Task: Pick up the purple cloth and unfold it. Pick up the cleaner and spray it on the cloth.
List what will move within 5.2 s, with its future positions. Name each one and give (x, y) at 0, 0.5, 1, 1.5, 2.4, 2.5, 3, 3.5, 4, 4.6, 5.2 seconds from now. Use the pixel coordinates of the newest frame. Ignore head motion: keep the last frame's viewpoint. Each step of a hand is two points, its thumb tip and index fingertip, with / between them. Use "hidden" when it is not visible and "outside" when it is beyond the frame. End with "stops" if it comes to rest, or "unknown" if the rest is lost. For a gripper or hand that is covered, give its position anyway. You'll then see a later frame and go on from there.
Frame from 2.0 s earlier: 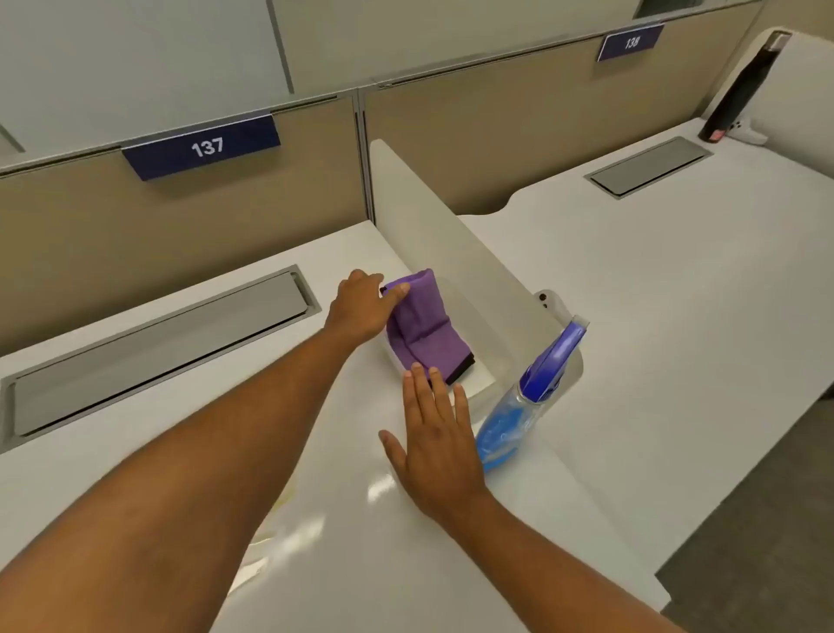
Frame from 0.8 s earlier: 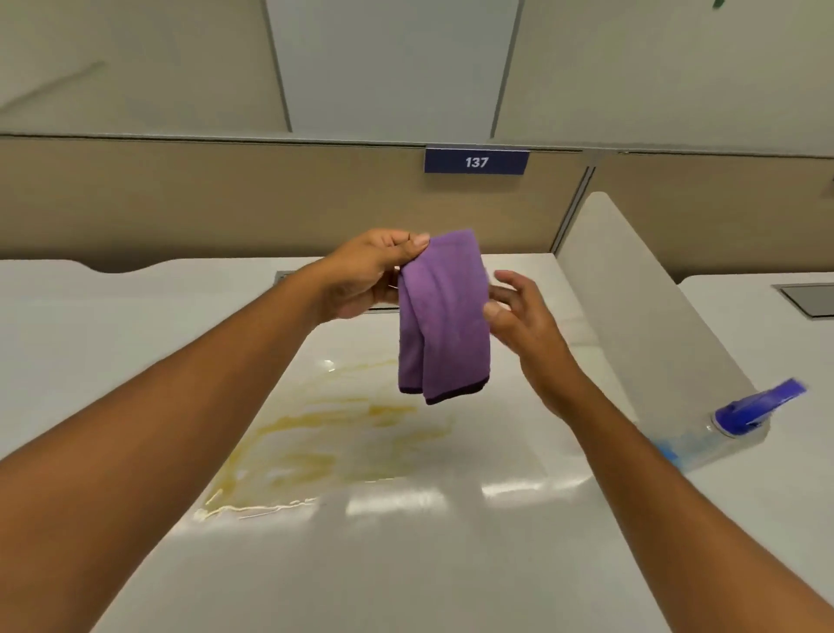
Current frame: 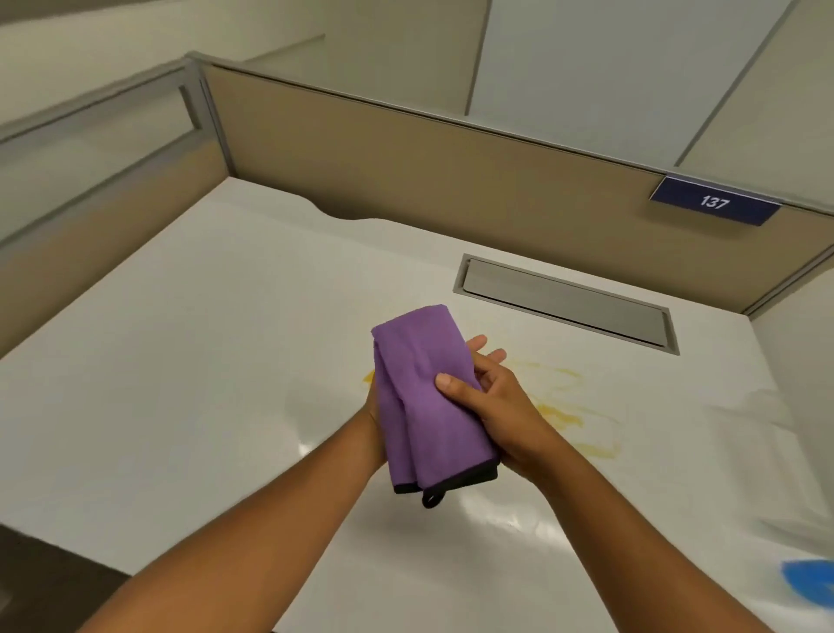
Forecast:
purple cloth: (430, 402) (462, 381) (630, 432) (653, 432) (586, 376) (576, 367) (540, 351) (547, 348) (541, 339) (540, 329) (545, 320)
blue cleaner spray bottle: (813, 581) (813, 581) (813, 581) outside (739, 505) (712, 508) (589, 478) (603, 458) (585, 473) (588, 491) (594, 512)
left hand: (416, 334)/(477, 355) (431, 302)/(511, 339) (623, 339)/(694, 407) (646, 336)/(720, 411) (574, 280)/(647, 351) (563, 274)/(636, 338) (533, 265)/(587, 317) (526, 261)/(581, 300) (524, 258)/(586, 301) (528, 250)/(597, 300) (520, 240)/(604, 293)
right hand: (432, 375)/(431, 356) (607, 400)/(619, 412) outside outside (745, 441)/(760, 387) (747, 427)/(725, 392) (577, 377)/(573, 376) (604, 362)/(599, 362) (567, 377)/(567, 380) (574, 406)/(561, 403) (574, 436)/(563, 428)

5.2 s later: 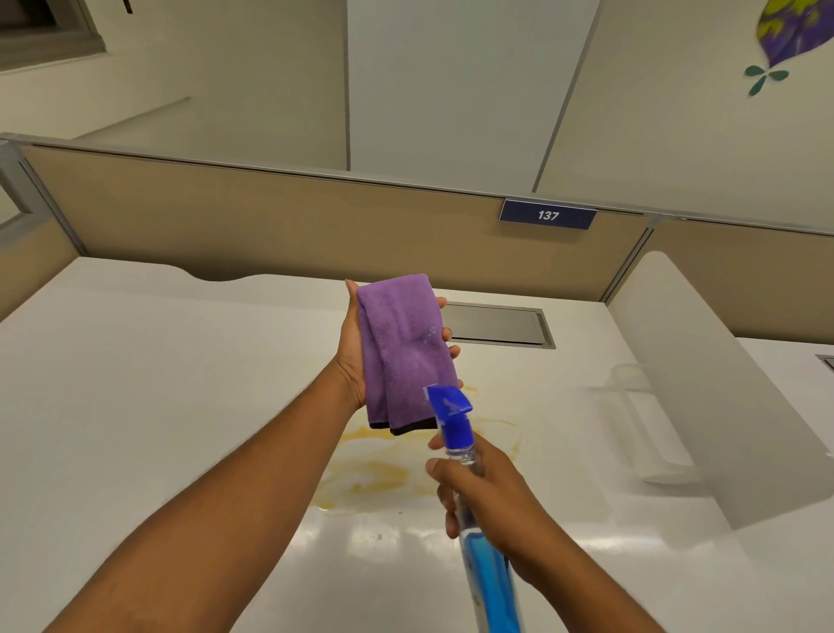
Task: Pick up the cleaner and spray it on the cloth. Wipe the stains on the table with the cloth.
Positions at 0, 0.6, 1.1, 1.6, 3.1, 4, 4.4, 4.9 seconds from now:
purple cloth: (407, 351) (403, 373) (411, 376) (468, 394) (551, 436) (371, 405) (357, 452) (344, 409)
blue cleaner spray bottle: (476, 526) (465, 471) (475, 482) (562, 499) (721, 508) stops
left hand: (367, 281)/(452, 316) (376, 300)/(439, 330) (371, 303)/(436, 327) (434, 315)/(510, 353) (515, 358)/(591, 395) (323, 423)/(334, 395) (289, 475)/(315, 462) (252, 535)/(198, 464)
right hand: (430, 461)/(430, 453) (414, 393)/(412, 383) (425, 401)/(435, 399) (576, 452)/(566, 452) (626, 518)/(653, 512) (416, 412)/(402, 387) (390, 494)/(387, 481) (321, 417)/(315, 395)

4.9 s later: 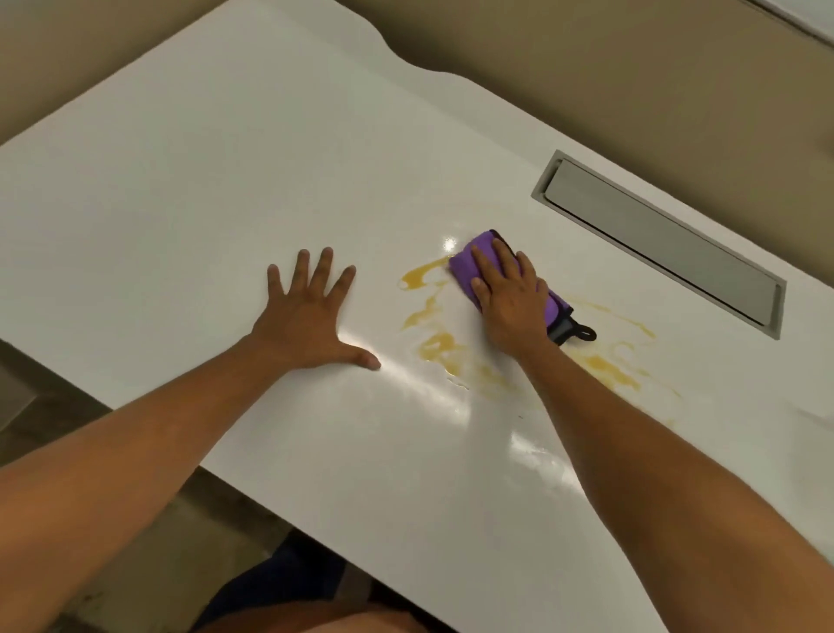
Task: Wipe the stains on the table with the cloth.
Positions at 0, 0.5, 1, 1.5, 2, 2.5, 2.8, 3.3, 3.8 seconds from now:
purple cloth: (506, 283) (489, 376) (439, 325) (514, 282) (460, 403) (436, 298) (473, 392) (427, 276) (581, 413)
left hand: (381, 360)/(347, 264) (376, 367)/(348, 261) (374, 373)/(349, 260) (373, 374)/(342, 260) (372, 373)/(339, 261) (374, 376)/(338, 261) (370, 377)/(333, 261) (343, 387)/(333, 261) (463, 467)/(481, 330)
right hand: (480, 280)/(480, 252) (453, 382)/(447, 349) (402, 316)/(403, 289) (487, 255)/(496, 236) (420, 406)/(420, 374) (399, 290)/(400, 264) (438, 383)/(440, 353) (392, 268)/(393, 246) (550, 395)/(558, 367)

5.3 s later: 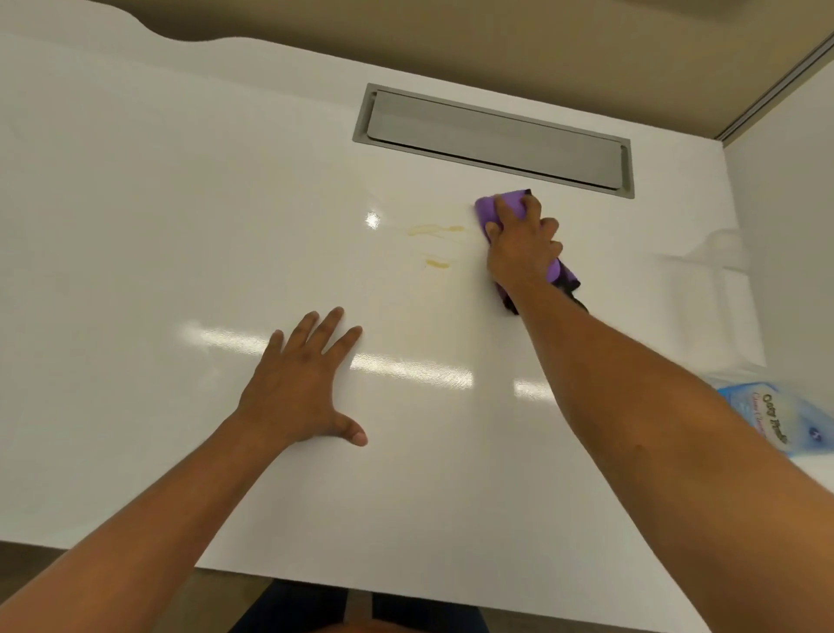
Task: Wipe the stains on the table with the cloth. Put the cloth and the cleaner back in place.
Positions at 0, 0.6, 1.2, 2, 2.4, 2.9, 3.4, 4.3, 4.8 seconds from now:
purple cloth: (524, 248) (464, 303) (442, 410) (478, 434) (621, 344) (409, 437) (373, 251) (207, 312) (311, 417)
left hand: (380, 438)/(357, 315) (378, 436)/(355, 314) (378, 443)/(336, 307) (379, 447)/(342, 312) (382, 444)/(352, 318) (311, 454)/(282, 320) (249, 461)/(181, 335) (205, 461)/(91, 354) (190, 433)/(143, 304)
right hand: (497, 227)/(499, 205) (435, 303)/(427, 274) (408, 415)/(398, 373) (449, 441)/(441, 394) (594, 320)/(603, 293) (378, 457)/(358, 415) (339, 246)/(334, 224) (164, 336)/(148, 312) (283, 423)/(259, 394)

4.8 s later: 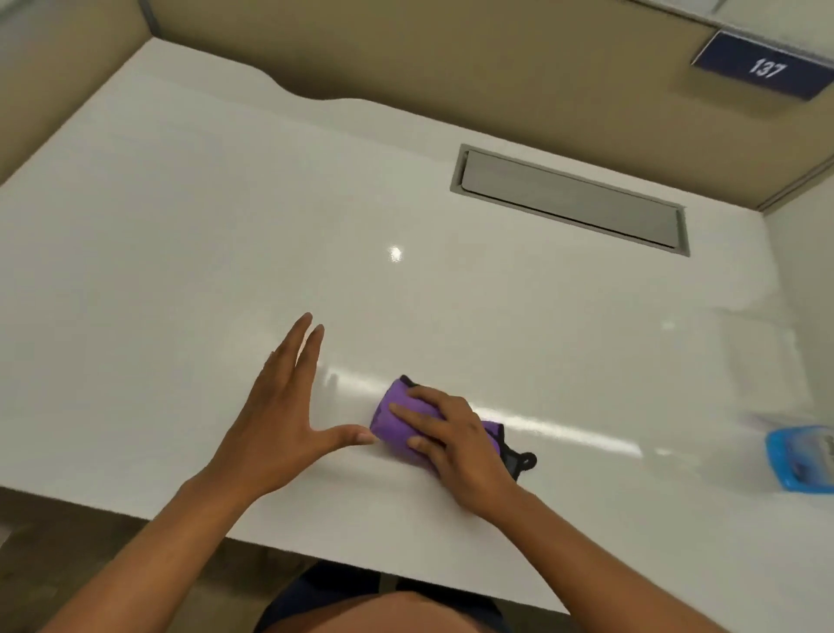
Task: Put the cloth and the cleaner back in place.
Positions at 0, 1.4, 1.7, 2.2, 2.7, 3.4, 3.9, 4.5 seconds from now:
purple cloth: (437, 428) outside outside outside (818, 314) (827, 314) stops
blue cleaner spray bottle: (804, 459) (804, 459) (804, 459) (804, 459) (804, 459) (804, 459) (797, 446) outside
left hand: (373, 431)/(320, 321) outside outside (833, 296)/(810, 286) (826, 299)/(798, 287) (771, 314)/(744, 290) (770, 332)/(745, 314) (770, 354)/(749, 313)
right hand: (414, 432)/(394, 405) outside outside outside outside outside outside outside

